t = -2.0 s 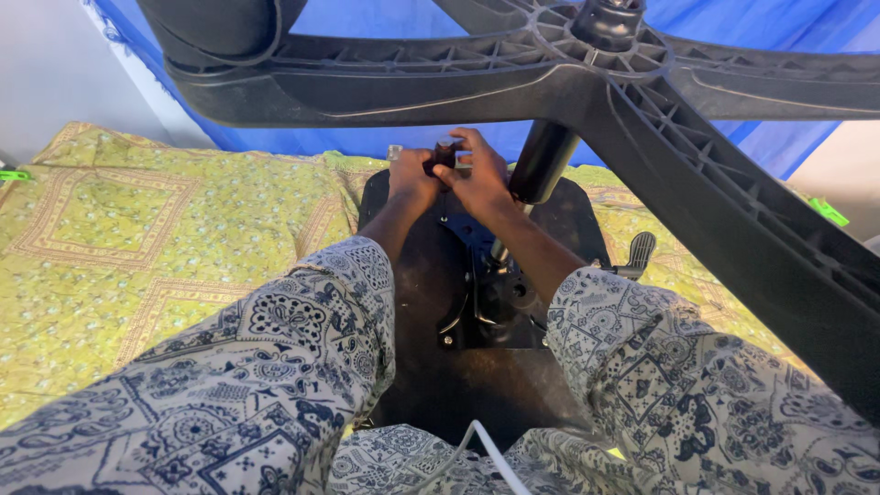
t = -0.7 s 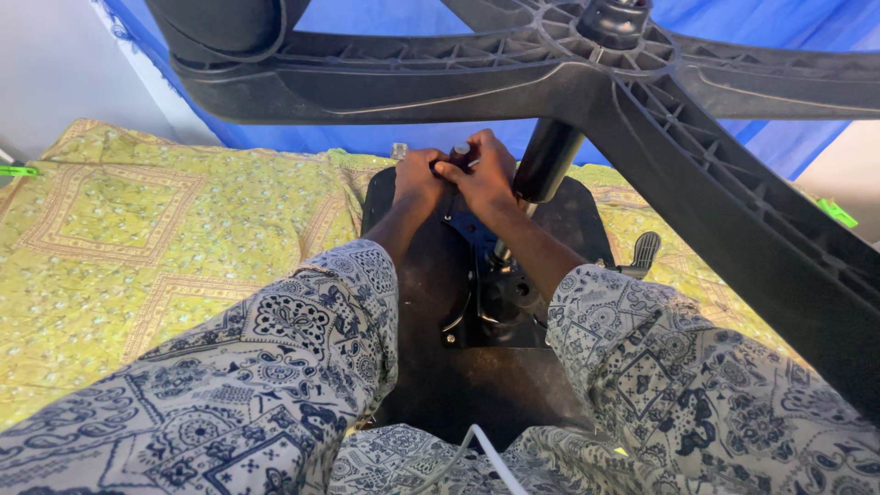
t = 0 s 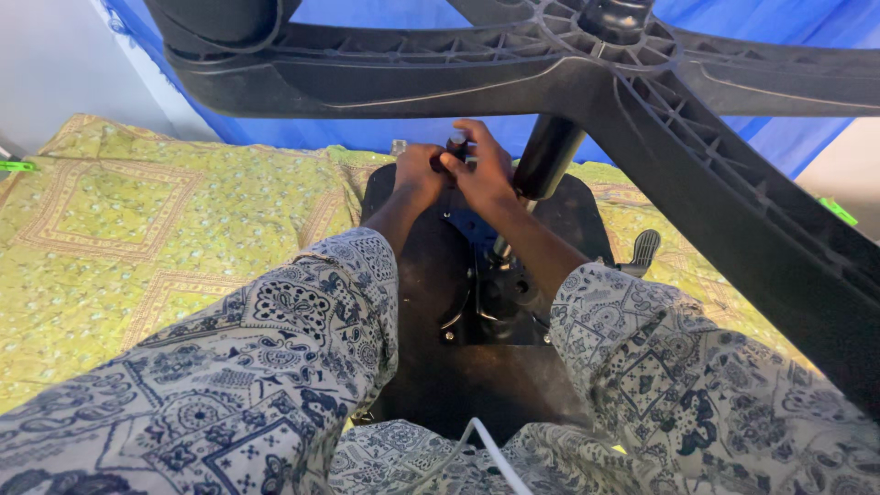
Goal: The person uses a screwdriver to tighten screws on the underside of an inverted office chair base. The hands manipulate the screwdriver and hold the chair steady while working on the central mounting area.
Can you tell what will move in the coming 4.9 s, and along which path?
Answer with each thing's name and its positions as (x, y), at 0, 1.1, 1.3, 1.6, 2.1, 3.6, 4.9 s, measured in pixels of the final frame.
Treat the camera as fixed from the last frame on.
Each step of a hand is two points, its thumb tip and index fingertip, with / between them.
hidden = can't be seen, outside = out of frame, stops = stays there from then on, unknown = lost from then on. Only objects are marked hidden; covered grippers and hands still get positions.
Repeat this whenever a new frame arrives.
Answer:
right hand: (442, 161)/(457, 132) (456, 162)/(471, 137) (449, 164)/(471, 144) (451, 158)/(451, 128) (442, 164)/(466, 141) (441, 164)/(462, 138) (444, 155)/(457, 133)

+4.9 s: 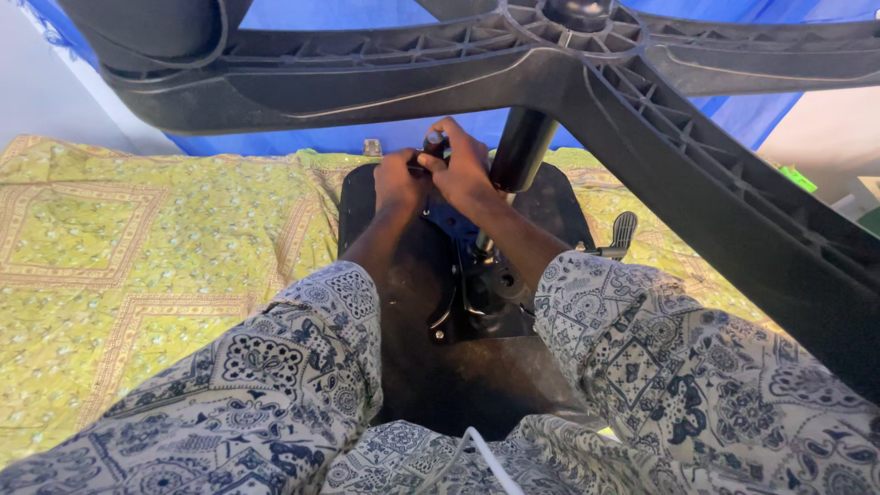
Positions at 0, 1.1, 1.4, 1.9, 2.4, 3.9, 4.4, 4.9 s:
right hand: (421, 158)/(432, 135) (432, 161)/(435, 136) (420, 162)/(443, 143) (426, 166)/(432, 144) (417, 170)/(445, 153) (419, 167)/(447, 145) (417, 165)/(444, 141) (436, 172)/(432, 145)

